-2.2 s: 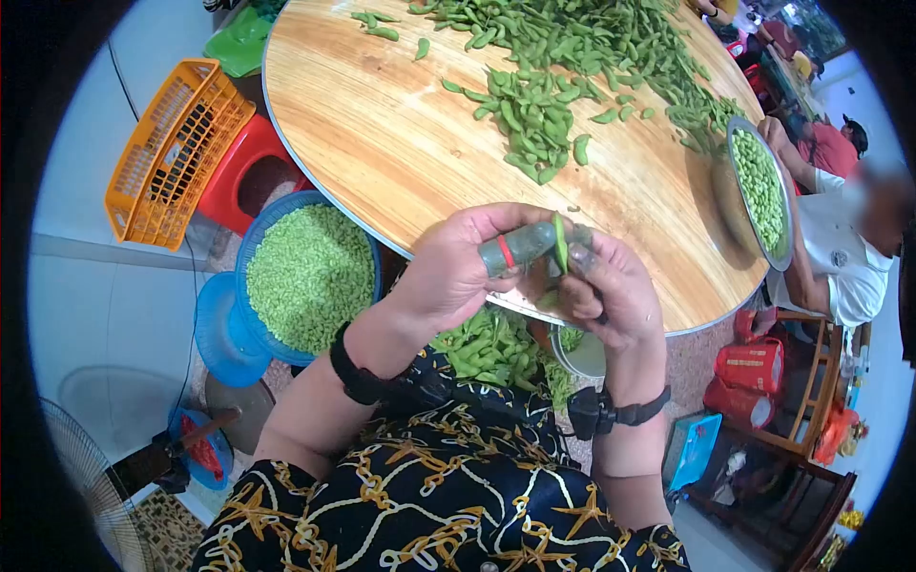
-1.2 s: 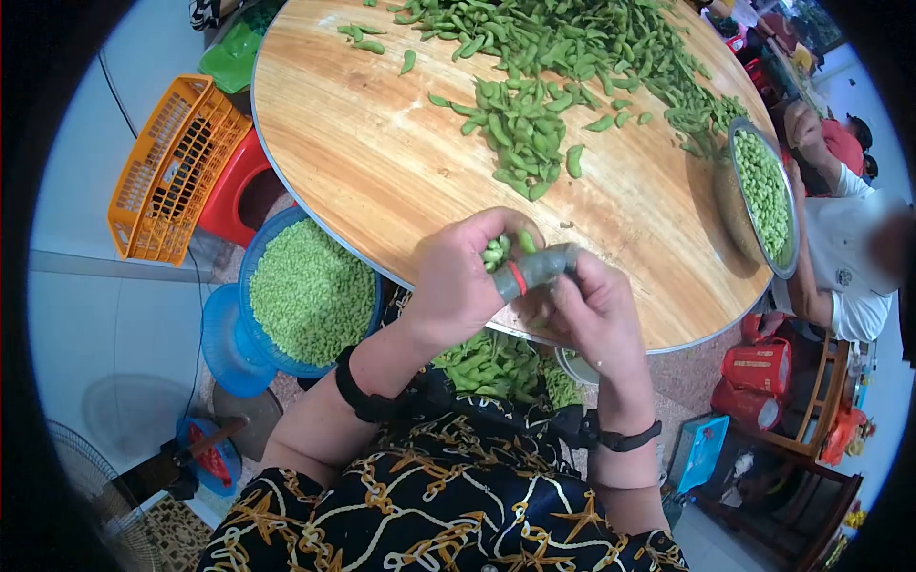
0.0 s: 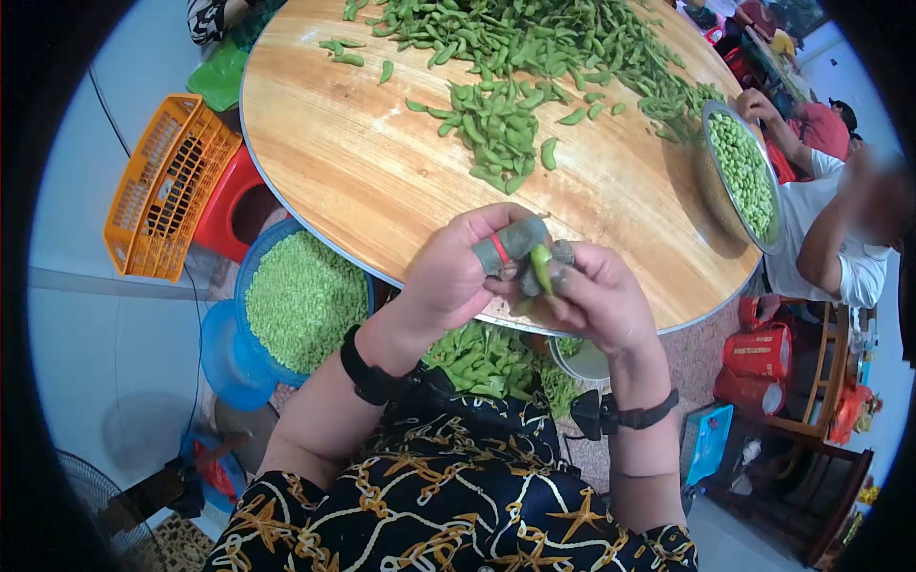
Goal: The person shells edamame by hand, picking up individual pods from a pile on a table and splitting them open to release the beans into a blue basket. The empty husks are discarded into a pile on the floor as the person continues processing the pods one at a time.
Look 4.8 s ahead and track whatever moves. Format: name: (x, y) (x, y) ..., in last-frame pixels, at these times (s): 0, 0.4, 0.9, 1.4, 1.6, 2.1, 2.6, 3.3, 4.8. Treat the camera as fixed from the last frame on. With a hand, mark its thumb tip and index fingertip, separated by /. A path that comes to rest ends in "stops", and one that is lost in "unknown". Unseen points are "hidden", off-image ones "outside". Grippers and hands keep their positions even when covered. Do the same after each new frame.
green edamame pod: (541, 267) (545, 263) (563, 243) (553, 255) (548, 261) (551, 255) hidden hidden hidden
handful of shelled beans: hidden (506, 233) (471, 242) (491, 272) (500, 285) hidden hidden (480, 228) (482, 213)
left hand: (526, 237)/(536, 234) (541, 239)/(550, 234) (518, 254)/(529, 239) (531, 255)/(548, 237) (523, 256)/(544, 246) (503, 244)/(523, 232) (527, 255)/(539, 237) (527, 233)/(527, 215) (516, 220)/(528, 208)
right hand: (547, 271)/(542, 288) (561, 256)/(554, 266) (574, 262)/(574, 265) (561, 272)/(562, 273) (555, 281)/(569, 276) (568, 272)/(573, 253) (548, 179)/(562, 170) (556, 256)/(538, 272) (531, 256)/(541, 241)

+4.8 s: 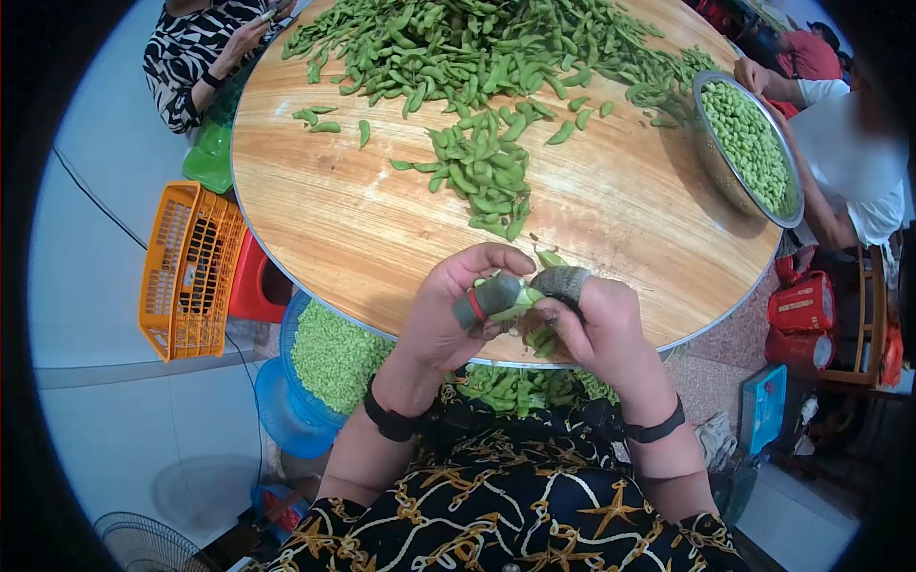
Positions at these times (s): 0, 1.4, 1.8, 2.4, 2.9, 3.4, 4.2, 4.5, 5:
green edamame pod: hidden hidden hidden hidden (571, 277) (539, 313) (515, 294) hidden hidden
green edamame pod: hidden hidden hidden hidden hidden hidden hidden (521, 219) (534, 294)
handful of shelled beans: (479, 283) hidden hidden (273, 322) hidden hidden hidden hidden hidden
left hand: (513, 285)/(524, 265) (521, 297)/(531, 288) (517, 301)/(529, 293) (259, 308)/(262, 295) (359, 306)/(360, 285) (521, 309)/(524, 296) (514, 307)/(524, 284) (464, 302)/(489, 268) (520, 301)/(522, 279)
right hand: (537, 310)/(544, 293) (541, 318)/(535, 327) (541, 327)/(553, 324) (517, 237)/(544, 224) (582, 280)/(584, 266) (565, 319)/(553, 344) (541, 305)/(539, 313) (550, 231)/(548, 215) (528, 291)/(536, 307)

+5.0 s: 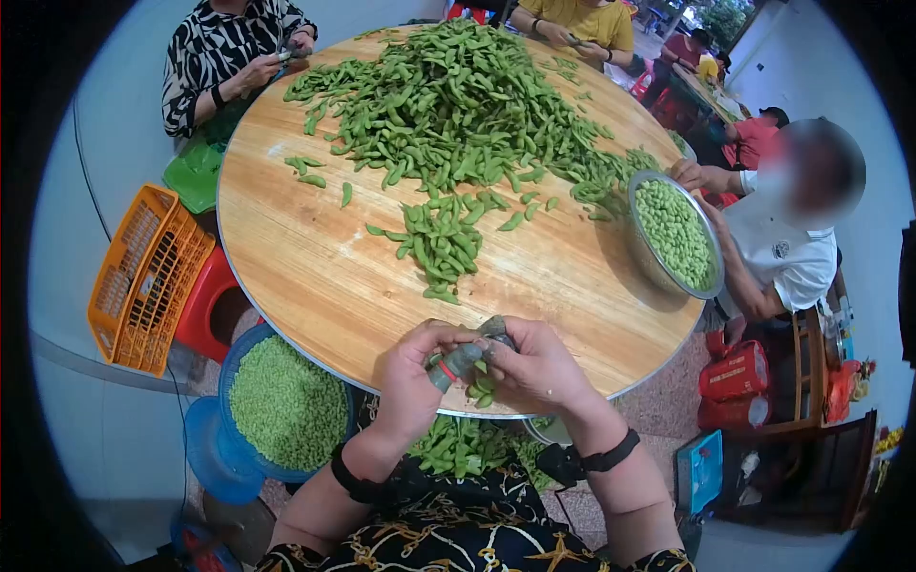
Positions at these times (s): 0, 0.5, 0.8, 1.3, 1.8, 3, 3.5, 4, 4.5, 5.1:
green edamame pod: (482, 347) (473, 361) (473, 362) (480, 389) (454, 346) hidden hidden hidden hidden hidden
green edamame pod: hidden hidden hidden hidden hidden (460, 333) (463, 359) (457, 351) (445, 314) hidden
handful of shelled beans: hidden hidden hidden hidden hidden (429, 356) (425, 347) (422, 338) (418, 329) (444, 358)
left hand: (471, 352)/(473, 335) (467, 350)/(467, 345) (465, 346)/(463, 347) (473, 375)/(467, 374) (429, 345)/(444, 330) (461, 351)/(461, 345) (458, 347)/(469, 343) (441, 330)/(454, 326) (442, 330)/(445, 314) (469, 359)/(471, 332)
right hand: (479, 344)/(483, 359) (483, 361)/(481, 379) (495, 365)/(482, 389) (494, 381)/(477, 388) (471, 338)/(468, 351) (484, 358)/(475, 381) (481, 358)/(473, 377) (472, 352)/(463, 371) (463, 324)/(460, 341) (498, 295)/(500, 287)

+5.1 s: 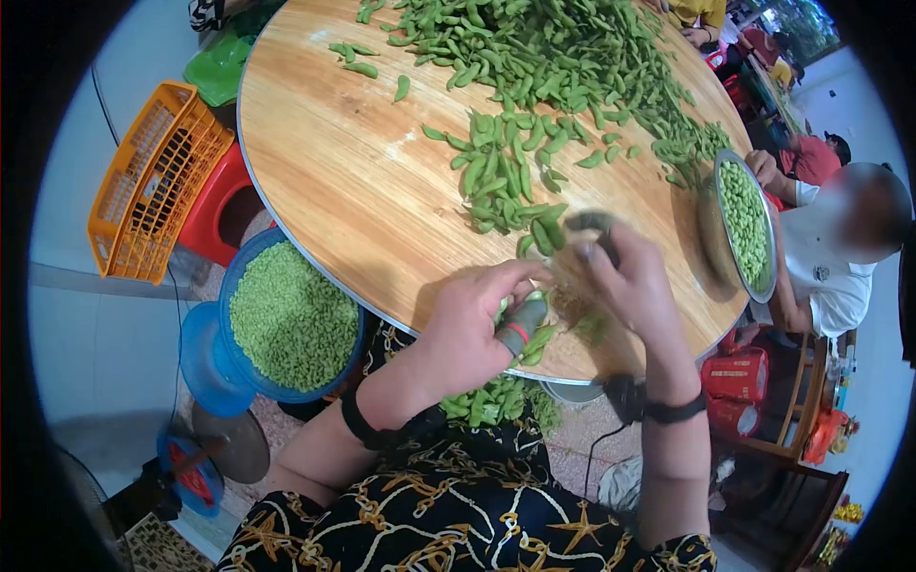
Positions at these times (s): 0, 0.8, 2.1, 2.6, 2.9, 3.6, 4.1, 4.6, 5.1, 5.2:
green edamame pod: hidden hidden hidden hidden hidden (459, 304) (453, 293) (447, 283) (501, 295) hidden
handful of shelled beans: (505, 305) hidden hidden hidden hidden hidden (406, 272) (434, 279) (461, 286) hidden
left hand: (535, 312)/(546, 280) (483, 294)/(492, 274) (459, 266)/(456, 234) (408, 239)/(404, 214) (370, 241)/(368, 214) (447, 314)/(458, 262) (452, 273)/(442, 269) (472, 300)/(467, 294) (485, 301)/(502, 279) (486, 298)/(505, 273)
right hand: (580, 242)/(581, 232) (559, 261)/(559, 244) (525, 261)/(532, 256) (511, 252)/(527, 244) (483, 256)/(488, 245) (472, 295)/(466, 310) (467, 295)/(458, 325) (480, 314)/(459, 317) (509, 313)/(503, 313) (554, 283)/(561, 274)

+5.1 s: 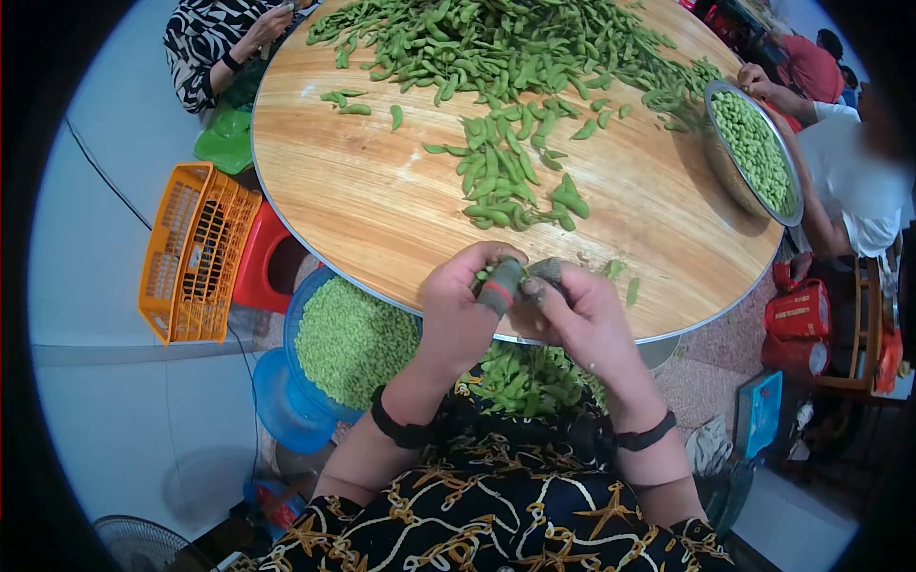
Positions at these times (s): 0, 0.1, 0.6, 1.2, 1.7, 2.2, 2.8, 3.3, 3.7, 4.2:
green edamame pod: (575, 204) (575, 204) (575, 226) (571, 265) (562, 249) (576, 295) (579, 301) hidden hidden hidden
green edamame pod: hidden hidden hidden hidden hidden hidden hidden hidden (557, 249) (564, 281)
handful of shelled beans: (484, 275) hidden hidden hidden (536, 280) (538, 288) (541, 274) hidden hidden hidden
left hand: (508, 282)/(518, 260) (510, 280)/(522, 254) (561, 254)/(569, 235) (561, 275)/(570, 259) (565, 275)/(563, 243) (579, 306)/(566, 232) (568, 296)/(566, 275) (527, 279)/(539, 242) (544, 266)/(546, 253) (547, 272)/(547, 265)
right hand: (530, 289)/(527, 290) (566, 252)/(574, 243) (595, 257)/(607, 241) (593, 277)/(586, 304) (584, 274)/(576, 276) (580, 268)/(573, 266) (590, 262)/(582, 250) (564, 235)/(576, 225) (559, 278)/(560, 284) (578, 287)/(563, 305)

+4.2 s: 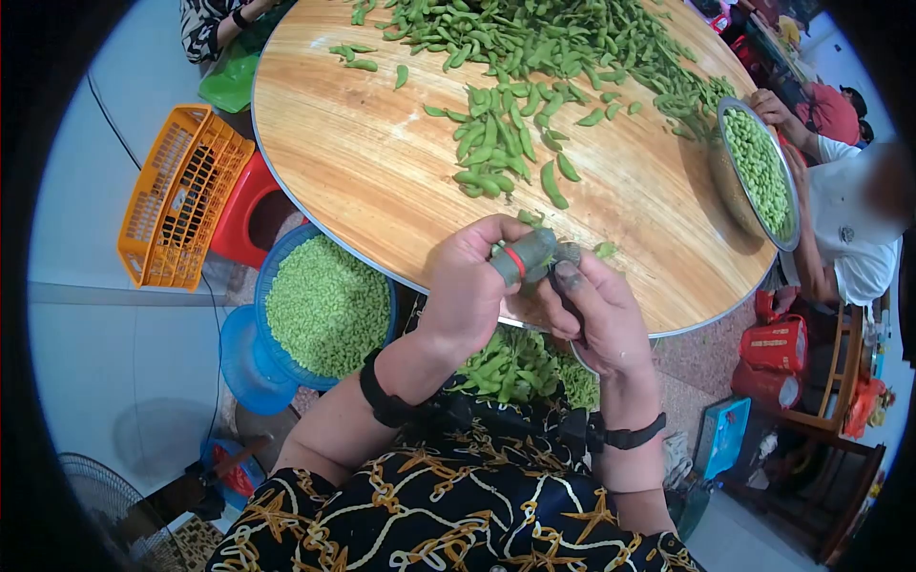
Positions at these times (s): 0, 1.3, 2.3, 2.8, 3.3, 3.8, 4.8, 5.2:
green edamame pod: (550, 257) (514, 247) hidden hidden hidden hidden hidden hidden
handful of shelled beans: hidden hidden hidden hidden hidden (470, 259) (486, 251) (492, 259)
left hand: (534, 246)/(534, 238) (497, 248)/(517, 231) (506, 243)/(514, 235) (495, 248)/(509, 249) (505, 263)/(515, 257) (510, 257)/(510, 252) (519, 266)/(531, 254) (525, 276)/(531, 208)
right hand: (564, 266)/(546, 282) (528, 251)/(545, 242) (546, 268)/(533, 306) (517, 306)/(502, 328) (547, 275)/(527, 309) (536, 278)/(524, 305) (547, 268)/(535, 275) (539, 258)/(539, 259)

